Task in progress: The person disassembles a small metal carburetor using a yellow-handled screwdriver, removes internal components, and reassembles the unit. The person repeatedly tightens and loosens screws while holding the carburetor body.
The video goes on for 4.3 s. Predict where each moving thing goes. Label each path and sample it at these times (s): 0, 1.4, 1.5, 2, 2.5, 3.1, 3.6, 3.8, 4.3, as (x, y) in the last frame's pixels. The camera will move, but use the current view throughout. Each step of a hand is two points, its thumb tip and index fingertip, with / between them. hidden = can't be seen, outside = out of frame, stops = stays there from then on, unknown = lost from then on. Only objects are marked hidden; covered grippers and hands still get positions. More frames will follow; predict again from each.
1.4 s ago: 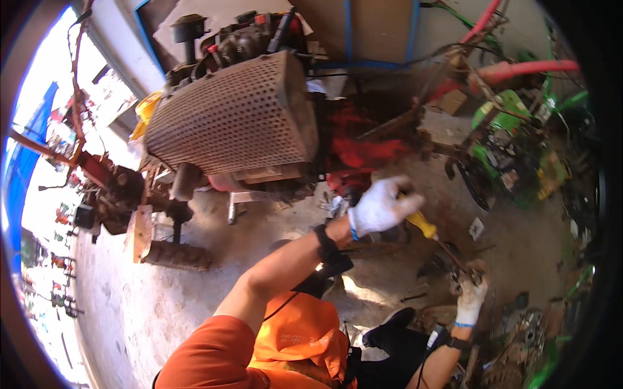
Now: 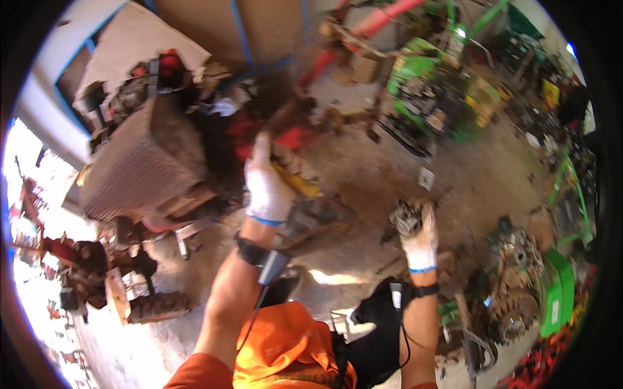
small metal carburetor: (407, 218) (435, 227) (427, 227) (427, 227) (424, 220) (416, 229) (412, 228) stops
left hand: (262, 134)/(272, 155) (408, 218)/(409, 212) (405, 207)/(405, 202) (404, 206)/(404, 203) (406, 220)/(407, 202) (405, 228)/(409, 218) (403, 223)/(404, 217) (405, 221)/(401, 216) (405, 215)/(400, 226)
right hand: (423, 206)/(413, 203) (467, 219)/(441, 209) (467, 219)/(439, 211) (464, 217)/(440, 214) (452, 213)/(432, 208) (438, 211)/(422, 211) (431, 210)/(421, 209) (423, 215)/(420, 211) (420, 219)/(422, 213)

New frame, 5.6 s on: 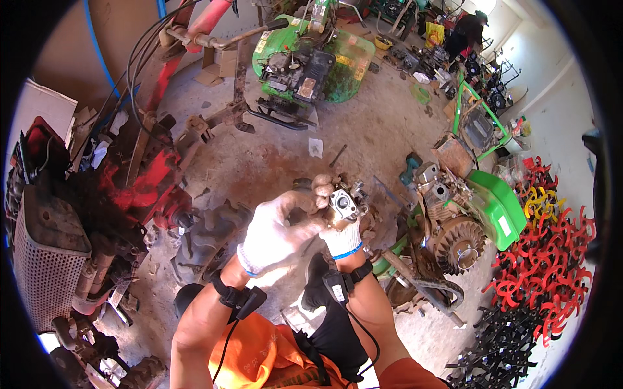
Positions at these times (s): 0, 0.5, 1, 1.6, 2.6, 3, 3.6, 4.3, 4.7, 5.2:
small metal carburetor: (344, 205) (335, 207) (303, 210) (293, 212) stops
left hand: (323, 224)/(314, 208) (314, 219)/(309, 200) (287, 197)/(291, 194) (279, 190)/(283, 190) (285, 191)/(285, 193) (283, 187)/(291, 186) (285, 188)/(291, 188) (282, 182)/(282, 191) (282, 186)/(280, 193) (284, 187)/(282, 193)
right hand: (347, 183)/(335, 181) (340, 186)/(324, 187) (312, 179)/(287, 182) (310, 184)/(285, 188) (314, 185)/(286, 190) (318, 182)/(290, 188) (319, 182)/(289, 189) (319, 181)/(286, 195) (316, 182)/(283, 202) (317, 184)/(286, 197)

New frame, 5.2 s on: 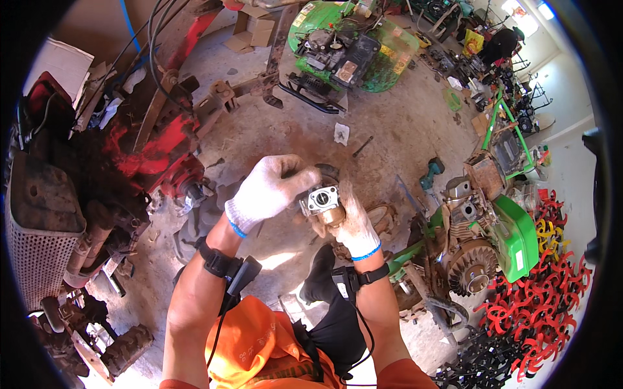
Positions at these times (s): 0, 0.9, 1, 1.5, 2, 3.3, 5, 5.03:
small metal carburetor: (323, 202) (340, 204) (341, 203) (336, 203) (343, 206) (344, 209) (327, 198) (327, 198)
left hand: (315, 178)/(311, 183) (332, 180)/(324, 187) (332, 180)/(325, 186) (324, 178)/(321, 179) (328, 187)/(335, 183) (327, 191)/(334, 185) (302, 188)/(313, 186) (303, 189)/(313, 186)
right hand: (349, 179)/(312, 186) (374, 177)/(328, 182) (375, 176)/(325, 180) (369, 177)/(325, 188) (369, 186)/(336, 183) (373, 189)/(339, 183) (310, 211)/(335, 173) (310, 211)/(335, 173)

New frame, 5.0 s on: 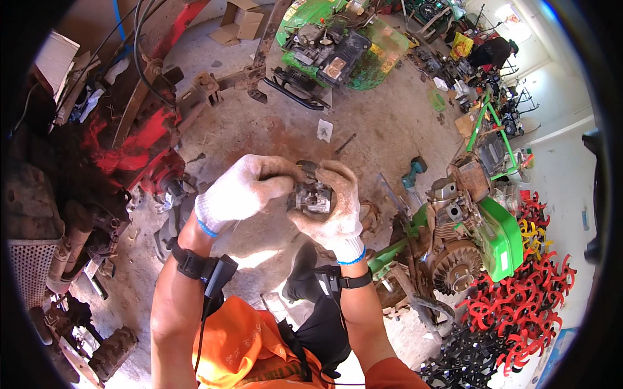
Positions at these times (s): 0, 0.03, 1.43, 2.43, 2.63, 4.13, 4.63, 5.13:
small metal carburetor: (313, 198) (313, 198) (312, 208) (318, 206) (320, 208) (330, 218) (319, 221) (307, 218)
left hand: (288, 188)/(299, 185) (289, 189)/(300, 186) (310, 176)/(306, 180) (309, 186)/(304, 186) (308, 185)/(300, 182) (307, 199)/(304, 199) (297, 199)/(293, 194) (286, 196)/(286, 193)
right hand: (295, 211)/(323, 173) (295, 211)/(323, 172) (311, 206)/(309, 178) (317, 204)/(319, 188) (313, 204)/(315, 186) (329, 212)/(337, 202) (326, 214)/(325, 203) (311, 209)/(305, 200)

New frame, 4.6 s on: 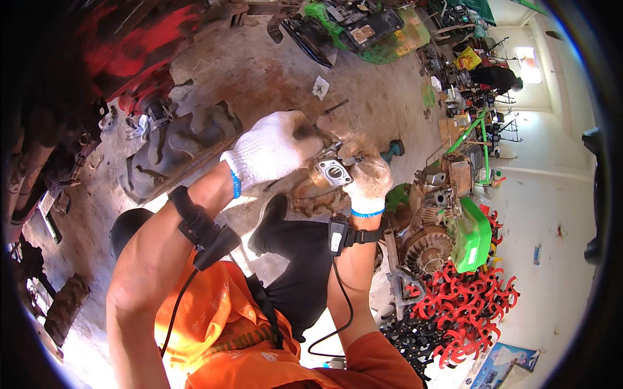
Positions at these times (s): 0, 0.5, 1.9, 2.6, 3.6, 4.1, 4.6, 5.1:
small metal carburetor: (333, 172) (323, 166) (337, 158) (348, 161) (336, 165) (337, 168) (339, 167) (348, 156)
left hand: (315, 143)/(305, 138) (304, 138)/(299, 135) (308, 134)/(299, 139) (312, 151)/(303, 150) (307, 154)/(302, 150) (306, 155)/(301, 150) (307, 153)/(302, 148) (279, 141)/(286, 141)
right hand: (345, 167)/(345, 155) (336, 157)/(328, 147) (337, 154)/(339, 135) (368, 137)/(348, 131) (321, 168)/(341, 136) (329, 169)/(332, 145) (329, 163)/(331, 144) (377, 141)/(352, 134)

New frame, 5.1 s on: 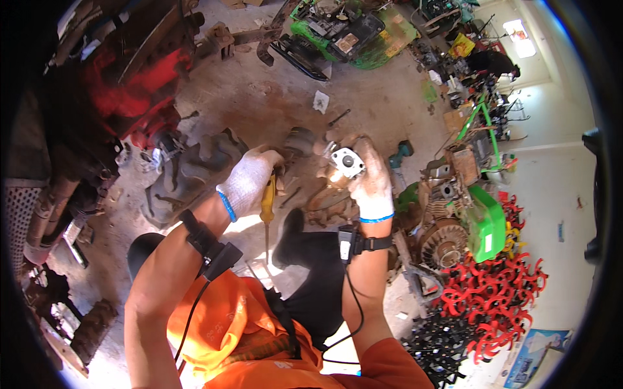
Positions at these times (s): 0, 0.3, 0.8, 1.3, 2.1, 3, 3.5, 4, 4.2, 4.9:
small metal carburetor: (345, 163) (346, 171) (335, 186) (329, 173) (357, 152) (367, 148) (364, 139) (370, 141) stops
yellow-handled screwdriver: (267, 216) (240, 238) (235, 231) (235, 207) (240, 113) (318, 173) (345, 188) (344, 185) (343, 184) (333, 185)
left hand: (280, 158)/(288, 158) (257, 198)/(264, 196) (236, 198)/(238, 198) (245, 188)/(241, 190) (191, 99)/(218, 108) (283, 201)/(289, 183) (306, 228)/(331, 210) (306, 225)/(328, 205) (305, 222)/(327, 205) (306, 214)/(323, 195)
right hand: (369, 145)/(346, 142) (368, 152)/(350, 148) (332, 171)/(327, 170) (339, 151)/(326, 150) (375, 148)/(365, 134) (391, 147)/(374, 131) (373, 141)/(382, 130) (405, 139)/(386, 118) (402, 139)/(388, 120) (385, 133)/(383, 124)

